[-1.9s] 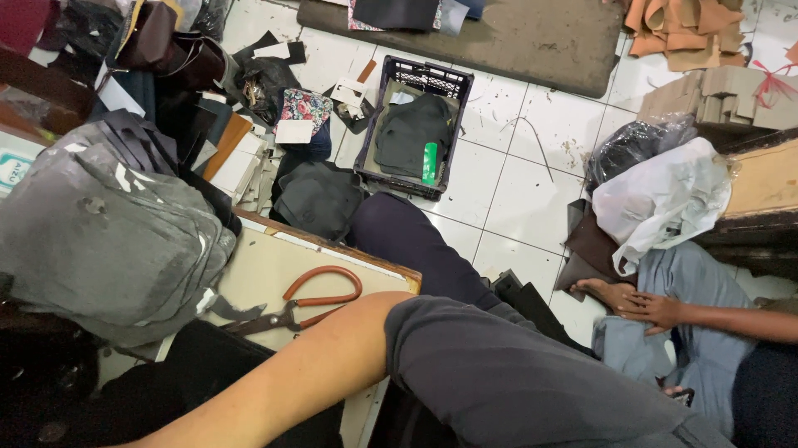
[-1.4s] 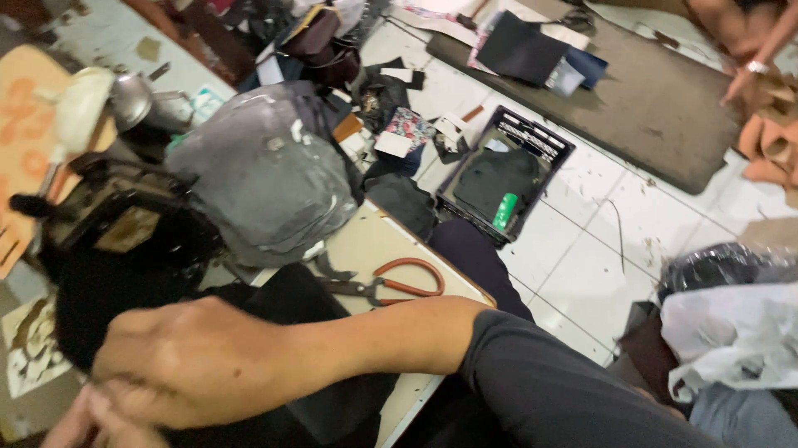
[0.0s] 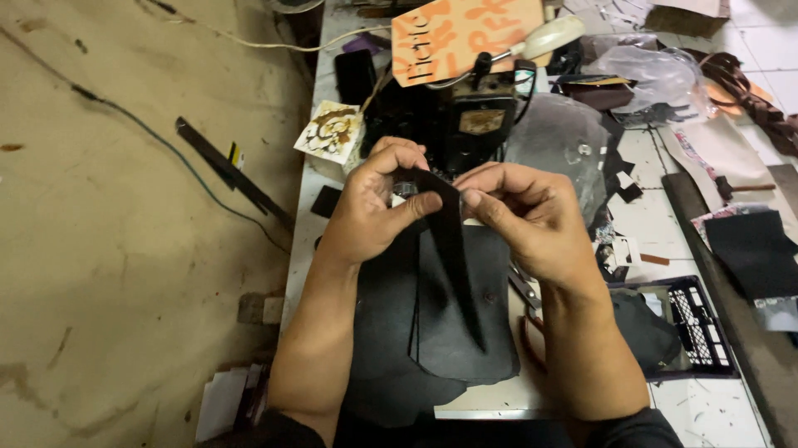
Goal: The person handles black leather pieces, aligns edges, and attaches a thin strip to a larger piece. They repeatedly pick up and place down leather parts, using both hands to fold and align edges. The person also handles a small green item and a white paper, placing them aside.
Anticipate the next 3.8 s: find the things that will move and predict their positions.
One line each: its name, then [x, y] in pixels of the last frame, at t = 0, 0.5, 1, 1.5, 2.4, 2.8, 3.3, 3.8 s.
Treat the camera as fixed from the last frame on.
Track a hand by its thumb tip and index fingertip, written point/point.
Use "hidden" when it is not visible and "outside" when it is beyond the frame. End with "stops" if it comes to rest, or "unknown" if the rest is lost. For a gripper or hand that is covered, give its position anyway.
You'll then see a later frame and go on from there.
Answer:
black leather piece with white printed strip: [451, 249] [443, 250] [444, 240] [443, 173] [444, 172] [446, 163] [438, 200] [432, 197]
left hand: [439, 197]/[425, 174] [427, 186]/[413, 179] [433, 199]/[410, 191] [447, 209]/[446, 190] [442, 205]/[448, 203] [445, 199]/[450, 189] [440, 211]/[444, 202] [429, 207]/[435, 200]
right hand: [469, 195]/[458, 199] [458, 210]/[450, 205] [472, 220]/[469, 223] [456, 200]/[451, 201] [465, 195]/[461, 197] [461, 197]/[460, 183] [451, 205]/[447, 207] [450, 201]/[446, 198]

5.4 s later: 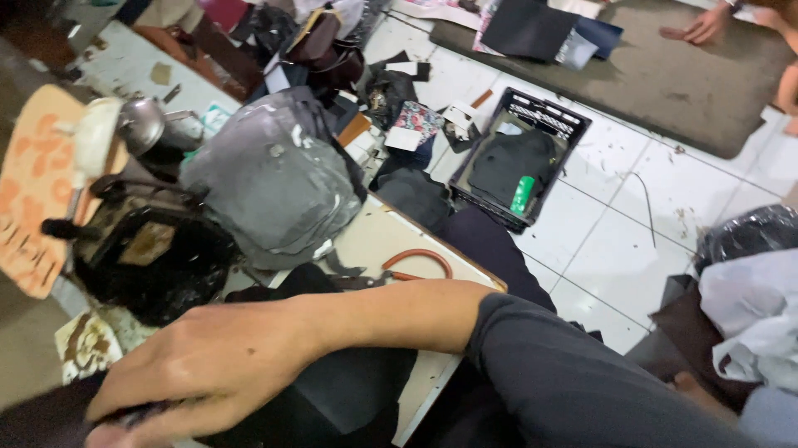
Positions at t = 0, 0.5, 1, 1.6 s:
black leather piece with white printed strip: [56, 417] outside outside outside
right hand: [139, 431]/[97, 419] [149, 411]/[133, 432] outside [227, 398]/[229, 394]

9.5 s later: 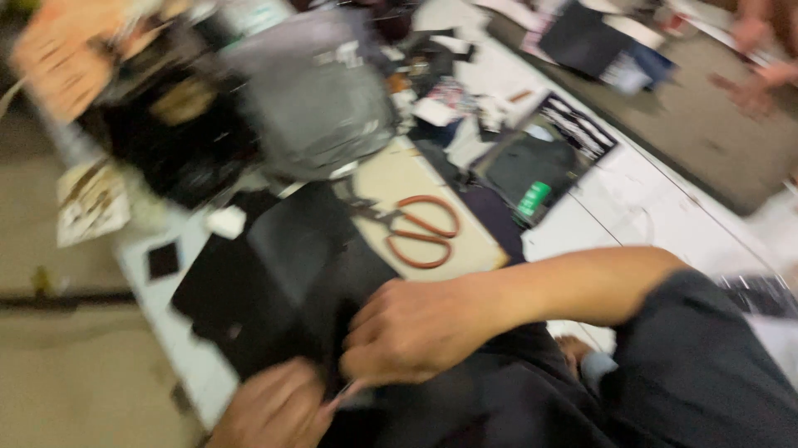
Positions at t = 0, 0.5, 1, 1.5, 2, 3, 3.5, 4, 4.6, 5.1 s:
black leather piece with white printed strip: [339, 348] [294, 327] [290, 386] [276, 405] [275, 416] [319, 387] [254, 353] [232, 371] [249, 373] [211, 418]
black leather flap with grey back and snap: hidden [243, 359] [227, 335] [258, 324] [305, 319] [284, 352] [210, 400] [233, 380] outside outside
left hand: [333, 402]/[322, 388] [251, 356]/[272, 376] [259, 398]/[269, 355] [221, 425]/[223, 426] [283, 391]/[237, 329] [292, 371]/[294, 340] [219, 354]/[244, 345] [167, 373]/[201, 351] [251, 346]/[193, 310] [269, 319]/[267, 333]
right hand: [357, 392]/[376, 370] [370, 257]/[383, 281] [281, 337]/[297, 323] [282, 374]/[304, 354] [300, 383]/[298, 372] [305, 368]/[344, 346] [347, 265]/[375, 272] [358, 253]/[372, 271] [347, 305]/[310, 329] [306, 384]/[277, 311]

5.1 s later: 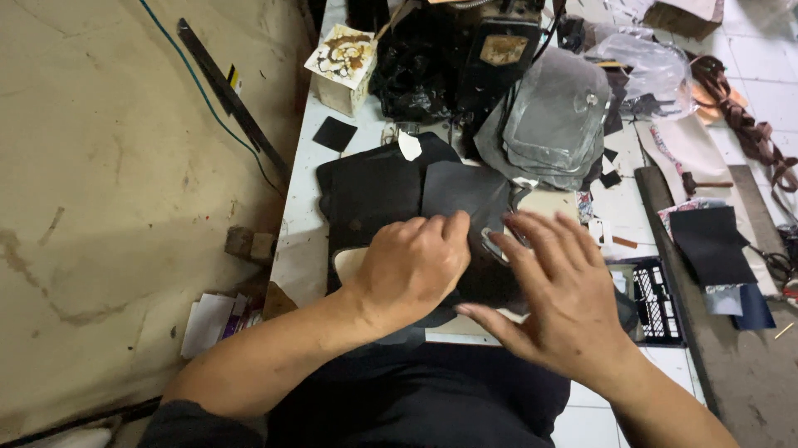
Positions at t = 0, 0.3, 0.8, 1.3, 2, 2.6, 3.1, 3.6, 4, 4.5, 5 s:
black leather piece with white printed strip: [355, 268] [414, 309] [418, 284] [400, 326] [314, 231] [301, 254] [281, 274] [350, 252] [447, 338] [714, 349] [736, 329]
black leather flap with grey back and snap: [489, 274] [489, 277] [529, 295] [505, 336] [647, 246] [549, 118] [555, 119] [547, 121] stops
left hand: [453, 236]/[449, 245] [453, 245]/[440, 255] [429, 233]/[407, 240] [460, 249]/[431, 261] [257, 195]/[288, 200] [282, 219]/[319, 236] [293, 252]/[316, 259] [300, 220]/[326, 222] [404, 316]/[397, 330] [398, 266]/[399, 243] [404, 273]/[404, 253]
right hand: [461, 303]/[496, 235] [492, 259]/[539, 278] [548, 244]/[565, 266] [479, 258]/[504, 247] [739, 208]/[737, 196] [612, 73]/[623, 61] [636, 66]/[611, 69] [536, 233]/[520, 229] [467, 327]/[502, 256] [776, 366]/[780, 379] [751, 331]/[752, 317]

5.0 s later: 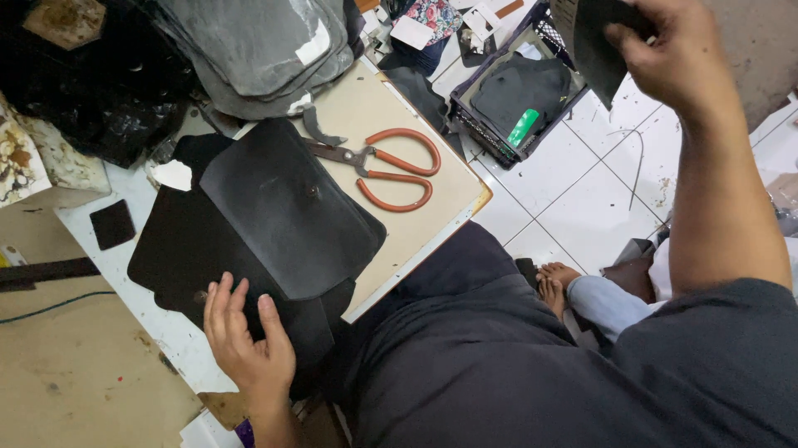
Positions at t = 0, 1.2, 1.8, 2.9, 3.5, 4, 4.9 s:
black leather flap with metal snap: [289, 208] [271, 216] [26, 186] outside [27, 168] [38, 161] [107, 201]
left hand: [261, 300]/[246, 283] [282, 276]/[247, 290] [57, 340]/[55, 314] outside [71, 189]/outside [101, 186]/outside [66, 209]/outside
right hand: [613, 33]/[604, 18] [313, 312]/[278, 243] [87, 272]/[79, 221] [39, 243]/[4, 229] outside [5, 141]/outside outside

